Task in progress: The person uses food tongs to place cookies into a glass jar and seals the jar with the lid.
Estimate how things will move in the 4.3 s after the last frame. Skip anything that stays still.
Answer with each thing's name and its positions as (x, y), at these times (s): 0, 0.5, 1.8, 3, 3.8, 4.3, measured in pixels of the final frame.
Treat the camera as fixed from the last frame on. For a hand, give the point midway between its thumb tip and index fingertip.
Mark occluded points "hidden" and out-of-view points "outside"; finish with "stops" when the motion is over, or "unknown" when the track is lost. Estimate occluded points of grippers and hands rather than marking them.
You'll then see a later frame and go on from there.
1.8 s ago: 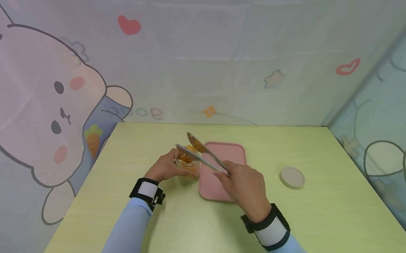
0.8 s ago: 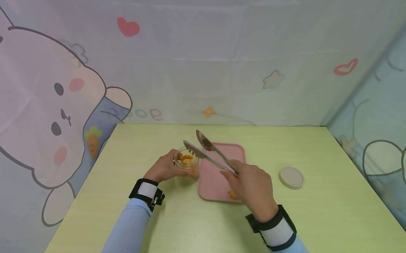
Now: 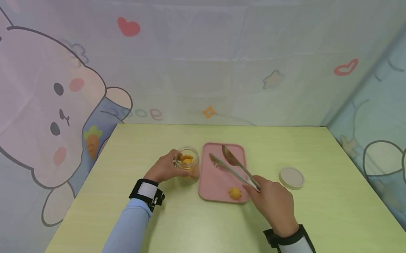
metal food tongs: (235, 169) (245, 185) (241, 177) (235, 163) (210, 150) (200, 154)
yellow flower-shaped cookie: (235, 193) (235, 193) (232, 170) (224, 152) (198, 141) (188, 148)
right hand: (249, 178) (258, 194) (253, 188) (248, 174) (228, 165) (219, 169)

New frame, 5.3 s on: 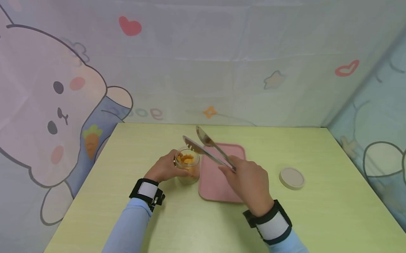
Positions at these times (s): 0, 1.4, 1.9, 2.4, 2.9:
metal food tongs: (211, 150) (235, 155) (236, 161) (236, 167) (236, 174)
right hand: (227, 162) (246, 168) (245, 173) (242, 178) (253, 168)

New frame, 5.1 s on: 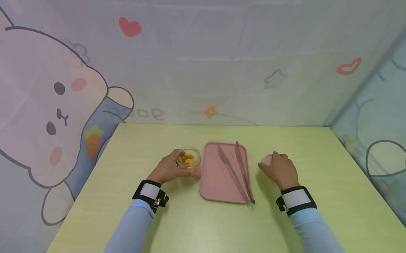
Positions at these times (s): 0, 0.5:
round white jar lid: (272, 163) (241, 150)
right hand: (267, 158) (238, 146)

